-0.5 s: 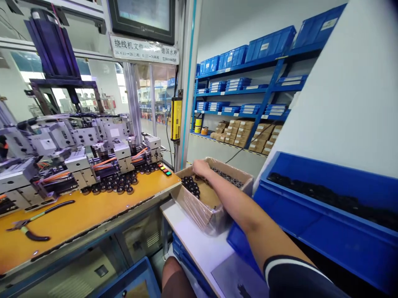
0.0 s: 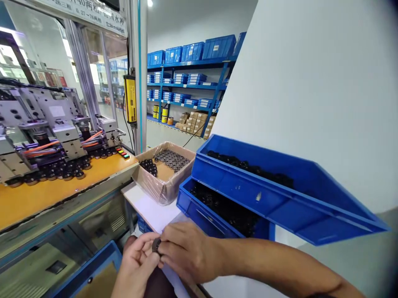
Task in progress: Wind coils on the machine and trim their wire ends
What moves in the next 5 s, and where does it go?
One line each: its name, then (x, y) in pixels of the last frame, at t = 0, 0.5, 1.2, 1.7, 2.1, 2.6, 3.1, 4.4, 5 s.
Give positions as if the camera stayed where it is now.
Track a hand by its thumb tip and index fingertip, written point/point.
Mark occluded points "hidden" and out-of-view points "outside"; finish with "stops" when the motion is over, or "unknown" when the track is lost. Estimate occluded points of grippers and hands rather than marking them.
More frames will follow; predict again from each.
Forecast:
round steel stator core: (157, 245) (143, 244) (137, 246) (145, 245) (157, 242) (157, 244) (158, 247) (150, 242) (132, 247)
black plastic end cap: hidden hidden hidden (176, 219) (164, 240) (163, 243) (163, 247) hidden hidden
left hand: (158, 251)/(160, 237) (144, 250)/(141, 233) (138, 252)/(136, 235) (149, 253)/(145, 238) (163, 252)/(159, 231) (164, 253)/(159, 231) (166, 259)/(159, 235) (152, 245)/(154, 231) (139, 253)/(137, 236)
right hand: (162, 262)/(162, 261) (224, 215)/(218, 214) (219, 215)/(213, 215) (181, 216)/(176, 217) (167, 237)/(166, 237) (168, 245)/(163, 237) (167, 251)/(164, 240) unknown

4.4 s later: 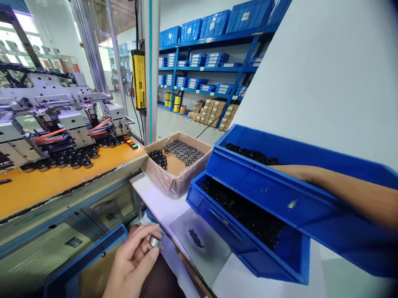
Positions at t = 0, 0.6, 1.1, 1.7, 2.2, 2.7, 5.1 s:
round steel stator core: (155, 242) (134, 247) (130, 250) (162, 251) (158, 251) (163, 257) hidden
black plastic end cap with pins: hidden hidden (249, 149) (168, 250) (165, 250) (169, 255) hidden
left hand: (157, 246)/(160, 230) (143, 253)/(140, 236) (140, 259)/(133, 239) (170, 263)/(166, 237) (168, 265)/(161, 237) (173, 266)/(163, 243) unknown

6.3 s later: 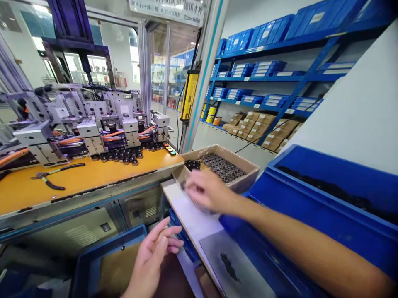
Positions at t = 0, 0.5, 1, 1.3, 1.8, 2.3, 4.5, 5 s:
round steel stator core: (185, 185) (190, 252) (170, 234) (167, 235) (198, 245) (206, 249) (203, 255) (191, 243)
left hand: (166, 235)/(171, 221) (188, 253)/(186, 239) (174, 238)/(169, 222) (173, 243)/(167, 223) (205, 259)/(198, 234) (212, 262)/(212, 239) (211, 268)/(208, 249) (198, 252)/(194, 234)
right hand: (188, 190)/(190, 191) (243, 240)/(238, 239) (255, 235)/(267, 252) (268, 234)/(268, 237) (223, 256)/(223, 260) (220, 255)/(218, 250) unknown

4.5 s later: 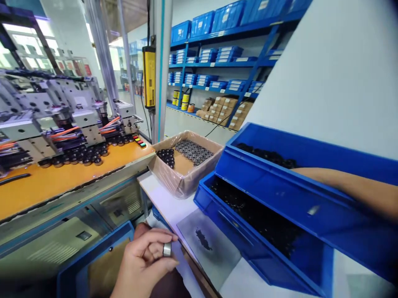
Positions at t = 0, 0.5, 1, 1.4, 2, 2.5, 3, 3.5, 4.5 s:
round steel stator core: (167, 249) (156, 240) (169, 243) (169, 243) (170, 246) (180, 246) (179, 248) (185, 244) (176, 247)
black plastic end cap with pins: hidden hidden (177, 243) (178, 242) (177, 246) (177, 238) (178, 240) (183, 236) (175, 241)
left hand: (176, 260)/(172, 242) (164, 247)/(159, 230) (178, 254)/(174, 231) (177, 254)/(173, 229) (179, 259)/(176, 231) (180, 253)/(176, 231) (178, 256)/(178, 239) (172, 247)/(177, 231) (168, 251)/(172, 239)

